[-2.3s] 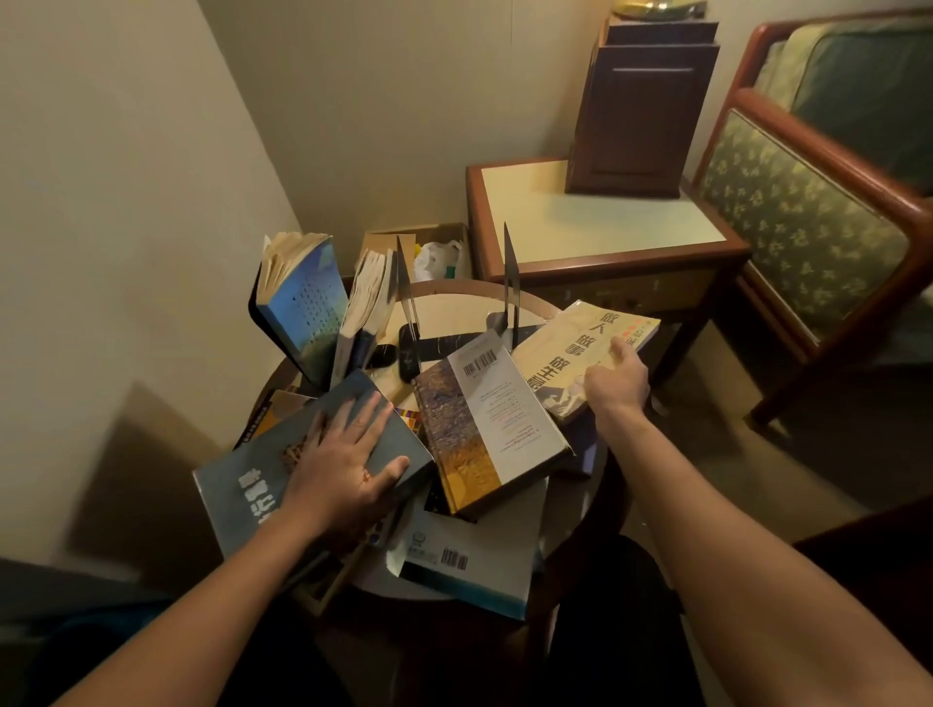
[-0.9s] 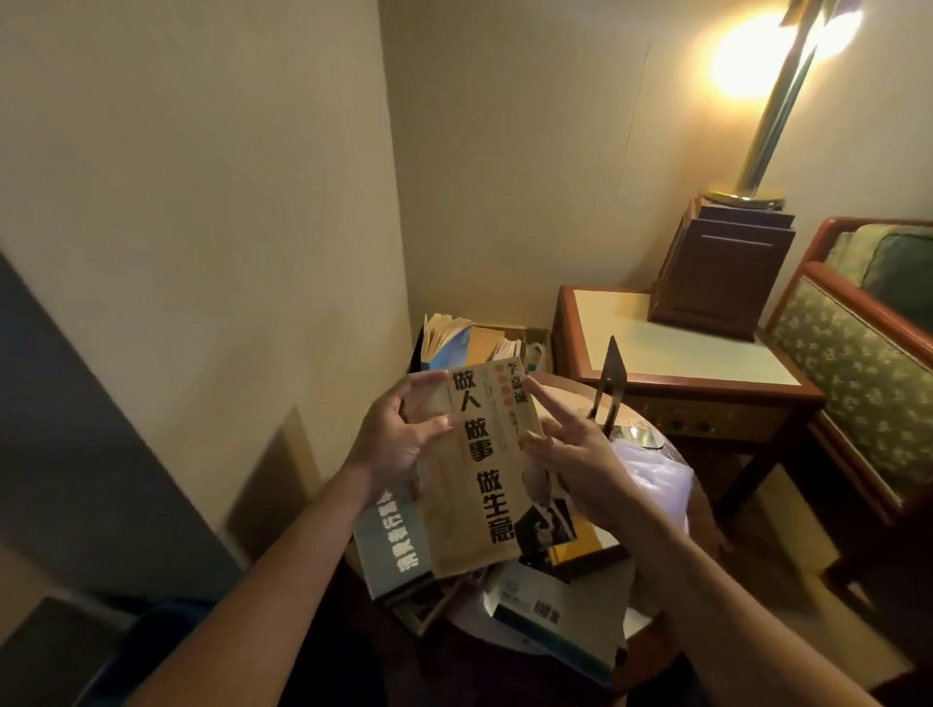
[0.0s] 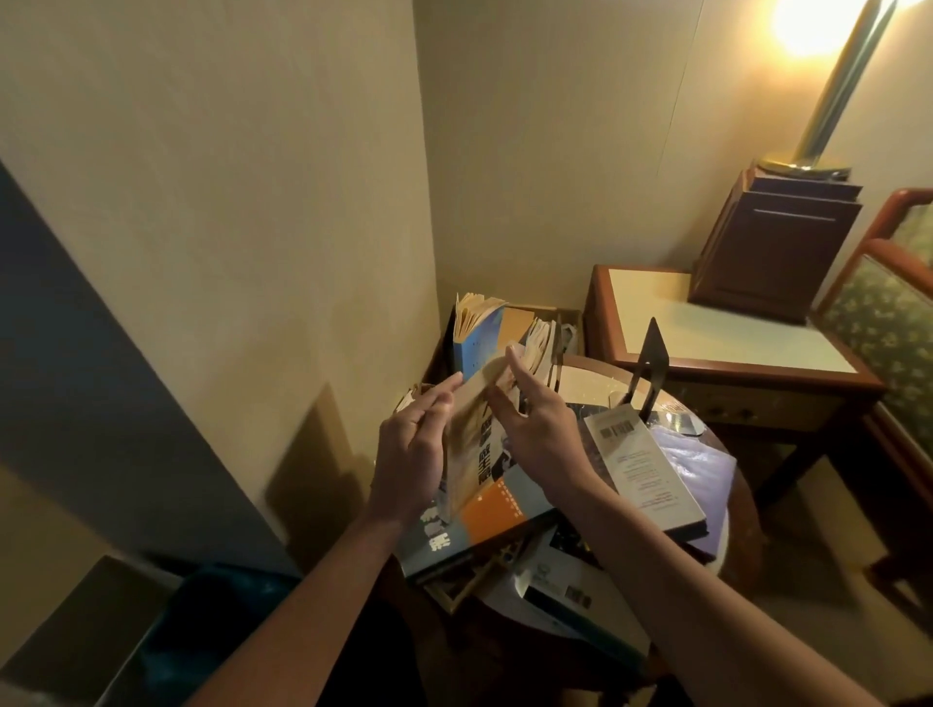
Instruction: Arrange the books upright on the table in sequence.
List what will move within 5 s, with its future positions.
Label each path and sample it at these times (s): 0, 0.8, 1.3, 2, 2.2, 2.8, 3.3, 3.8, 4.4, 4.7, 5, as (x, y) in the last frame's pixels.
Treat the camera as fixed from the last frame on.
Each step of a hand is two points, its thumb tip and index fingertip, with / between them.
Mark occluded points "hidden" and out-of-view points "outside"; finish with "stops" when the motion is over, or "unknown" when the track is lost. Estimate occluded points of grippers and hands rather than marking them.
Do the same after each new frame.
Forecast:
cream paperback with black Chinese title: (478, 430) (541, 485) (571, 446) (523, 346) (518, 351) (488, 357) (483, 355) (481, 355) (495, 350) stops
pair of thin paperbacks with white and dark spines: (538, 347) (538, 347) (543, 344) (475, 341) (470, 347) (468, 350) (464, 351) (462, 350) (470, 345) stops
left hand: (441, 394)/(463, 371) (586, 493)/(576, 456) (551, 402)/(568, 373) (456, 366)/(472, 324) (446, 359)/(470, 318) (460, 369)/(465, 320) (438, 357)/(458, 324) (442, 365)/(455, 323) (486, 372)/(470, 322) (491, 389)/(473, 337) (521, 430)/(501, 377)
right hand: (490, 387)/(509, 340) (606, 476)/(611, 442) (625, 426)/(622, 389) (550, 317)/(548, 294) (524, 326)/(523, 307) (474, 333)/(484, 309) (465, 381)/(476, 317) (464, 373)/(477, 312) (479, 394)/(508, 325) (489, 404)/(518, 332) (537, 442)/(566, 368)

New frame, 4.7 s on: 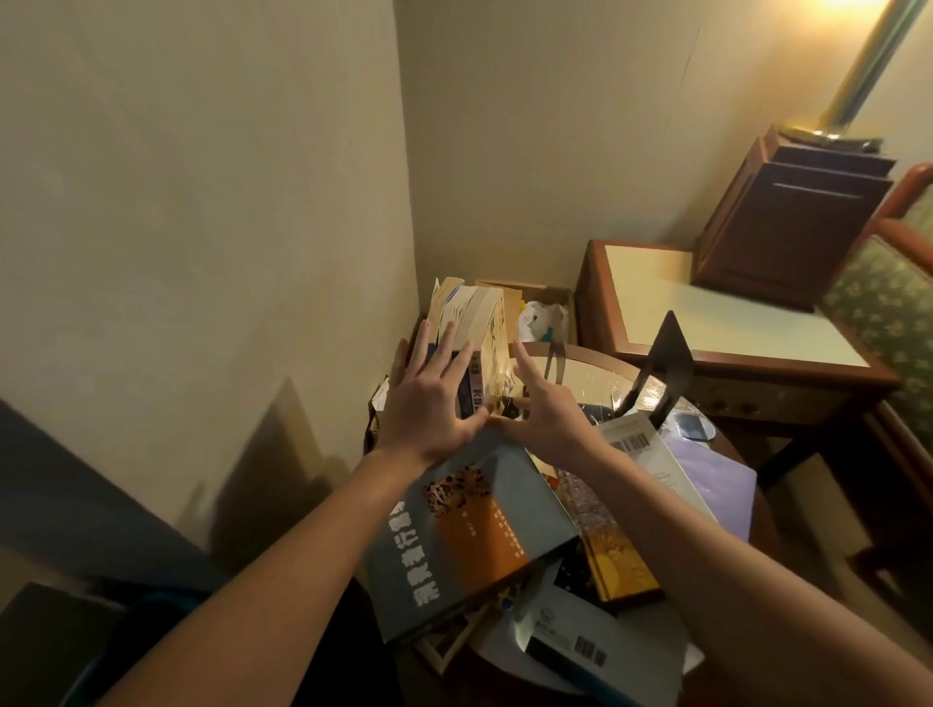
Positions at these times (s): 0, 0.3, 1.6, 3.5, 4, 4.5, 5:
thick blue-gray and orange book: (466, 532) (466, 532) (453, 526) (548, 470) (594, 463) (601, 479) (555, 377)
left hand: (488, 402)/(465, 337) (527, 458)/(500, 390) (447, 555)/(394, 500) (557, 429)/(532, 370) (628, 545)/(617, 454) (506, 493)/(474, 457) (480, 499)/(456, 445)
right hand: (485, 422)/(521, 332) (545, 472)/(580, 380) (514, 518)/(528, 461) (584, 427)/(567, 376) (638, 441)/(612, 410) (645, 449)/(627, 398) (593, 340)/(577, 297)

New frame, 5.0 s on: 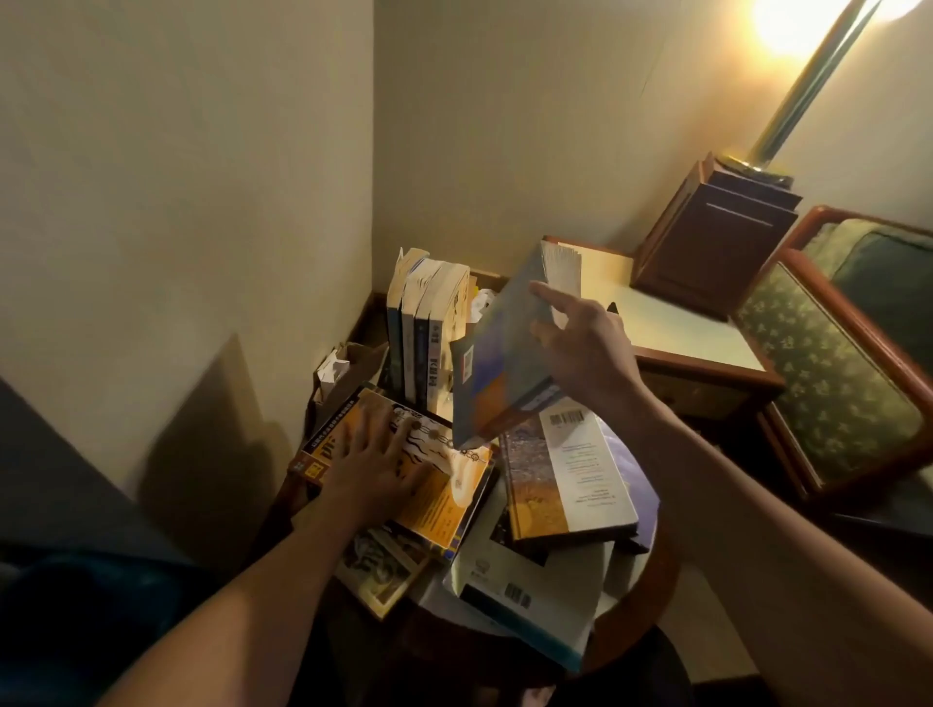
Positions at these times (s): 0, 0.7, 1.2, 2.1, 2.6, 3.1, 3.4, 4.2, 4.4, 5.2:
thick blue-gray and orange book: (510, 347) (465, 324) (447, 331) stops
white and golden-brown hardcover book: (566, 474) (566, 474) (566, 474) (566, 474) (566, 474) (551, 459) (549, 455) (555, 457) (513, 462) (461, 442)
left hand: (429, 459)/(408, 410) (428, 460)/(406, 407) (429, 461)/(407, 407) (427, 462)/(404, 408) (436, 458)/(423, 412) (535, 487)/(516, 452) (554, 497)/(516, 452) (551, 469)/(531, 427) (489, 456)/(474, 425) (428, 445)/(404, 428)
right hand: (548, 312)/(537, 272) (464, 286)/(443, 261) (420, 330)/(440, 271) (439, 351)/(441, 288) (556, 427)/(553, 391) (590, 490)/(591, 460) (574, 492)/(590, 453) (618, 480)/(611, 449) (583, 468)/(575, 435) (499, 415)/(528, 365)

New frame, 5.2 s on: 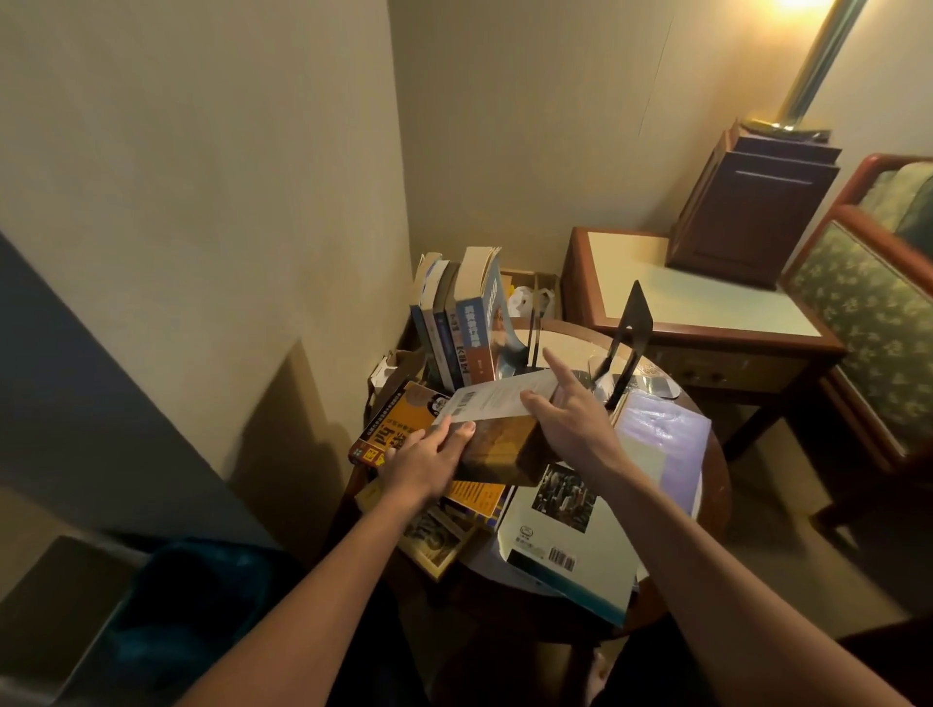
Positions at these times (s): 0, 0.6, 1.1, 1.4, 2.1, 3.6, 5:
white and golden-brown hardcover book: (499, 423) (510, 420) (526, 423) (553, 361) (515, 318) (522, 322) (511, 330)
left hand: (465, 422)/(445, 412) (483, 465)/(475, 422) (494, 453)/(487, 420) (481, 465)/(441, 412) (493, 480)/(455, 406) (494, 478)/(456, 406) (494, 472)/(454, 406)
right hand: (523, 387)/(548, 342) (530, 390)/(538, 346) (547, 400)/(551, 344) (573, 337)/(577, 277) (516, 281)/(508, 240) (510, 276)/(510, 275) (510, 304)/(501, 283)

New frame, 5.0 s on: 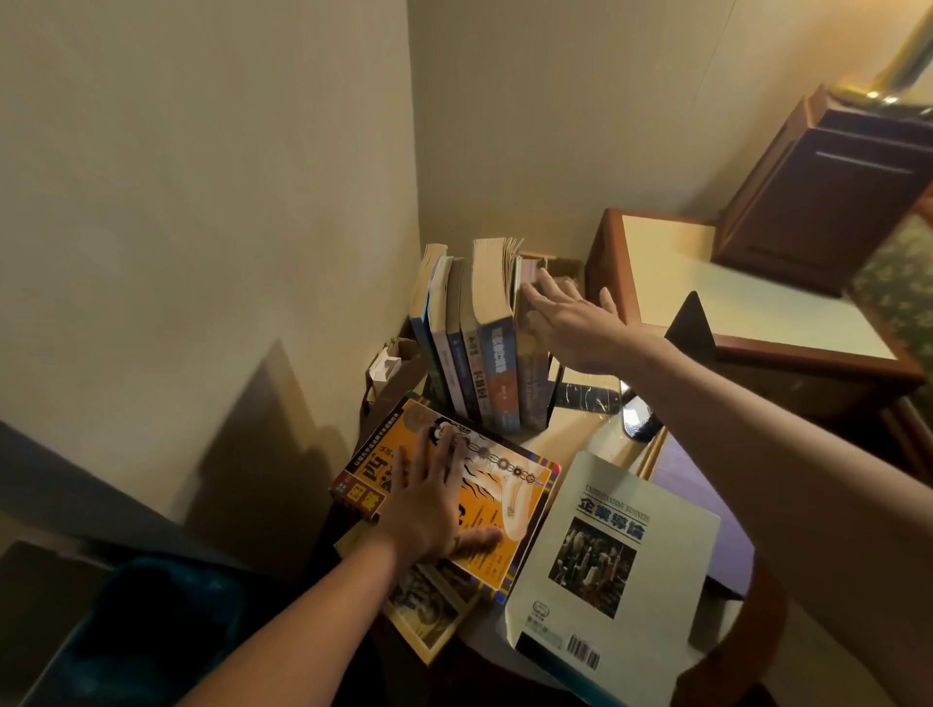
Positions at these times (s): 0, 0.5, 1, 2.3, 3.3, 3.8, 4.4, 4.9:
pale green book with city photo and teal stripe: (612, 576) (612, 576) (612, 576) (613, 583) (675, 621) (691, 675) (725, 524) (625, 381)
left hand: (504, 531)/(459, 435) (503, 532)/(459, 435) (501, 532)/(459, 434) (593, 660)/(575, 578) (624, 589)/(613, 477) (636, 571)/(671, 526) (540, 469)/(541, 444) (513, 481)/(495, 431)
right hand: (535, 319)/(525, 290) (529, 315)/(523, 285) (553, 382)/(570, 323) (641, 592)/(664, 541) (768, 653)/(778, 535) (874, 649)/(810, 572) (770, 485)/(774, 416) (658, 341)/(652, 306)

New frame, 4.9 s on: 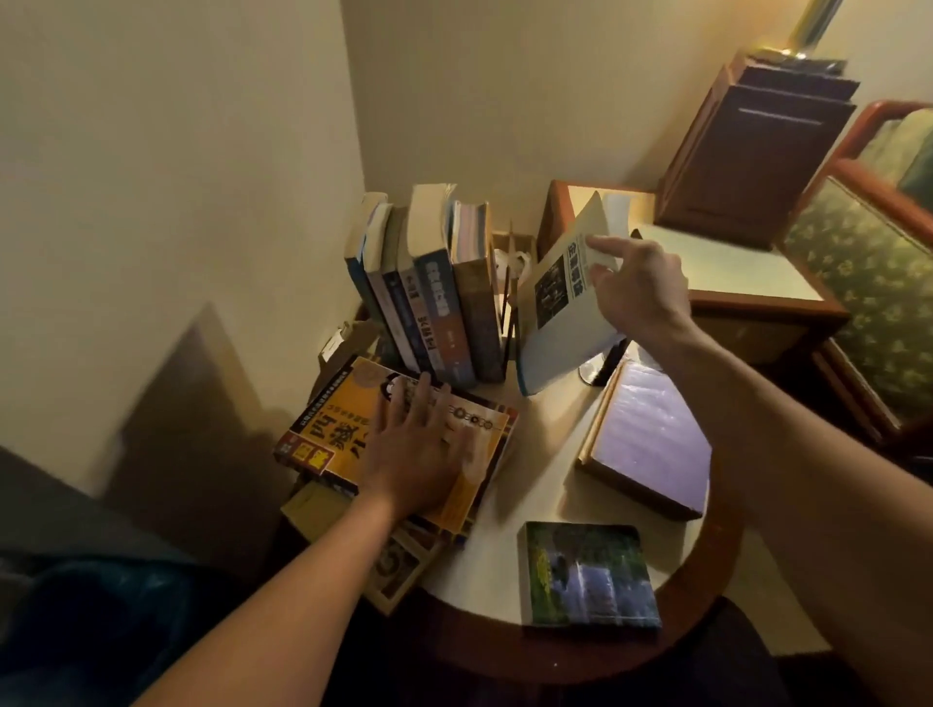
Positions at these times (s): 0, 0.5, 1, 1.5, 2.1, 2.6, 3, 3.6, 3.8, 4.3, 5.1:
pale green book with city photo and teal stripe: (569, 299) (515, 288) (508, 283) (524, 281) stops
bright orange book with dark spine: (398, 442) (398, 442) (398, 442) (398, 442) (386, 451) (389, 438) (394, 400) (479, 469) (541, 454) (549, 499) (610, 306)
left hand: (467, 423)/(447, 380) (461, 425)/(445, 379) (462, 428)/(443, 381) (460, 423)/(443, 376) (339, 428)/(329, 407) (333, 396)/(349, 375) (356, 318)/(367, 248) (448, 363)/(450, 310) (496, 390)/(502, 337) (569, 462)/(541, 412) (465, 457)/(430, 400)
right hand: (599, 261)/(592, 229) (511, 295)/(514, 214) (498, 308)/(511, 222) (491, 373)/(556, 298) (435, 442)/(461, 394) (446, 440)/(467, 395) (430, 412)/(455, 361) (460, 356)/(480, 282) (521, 382)/(510, 317) (610, 444)/(605, 390) (645, 267)/(636, 222)

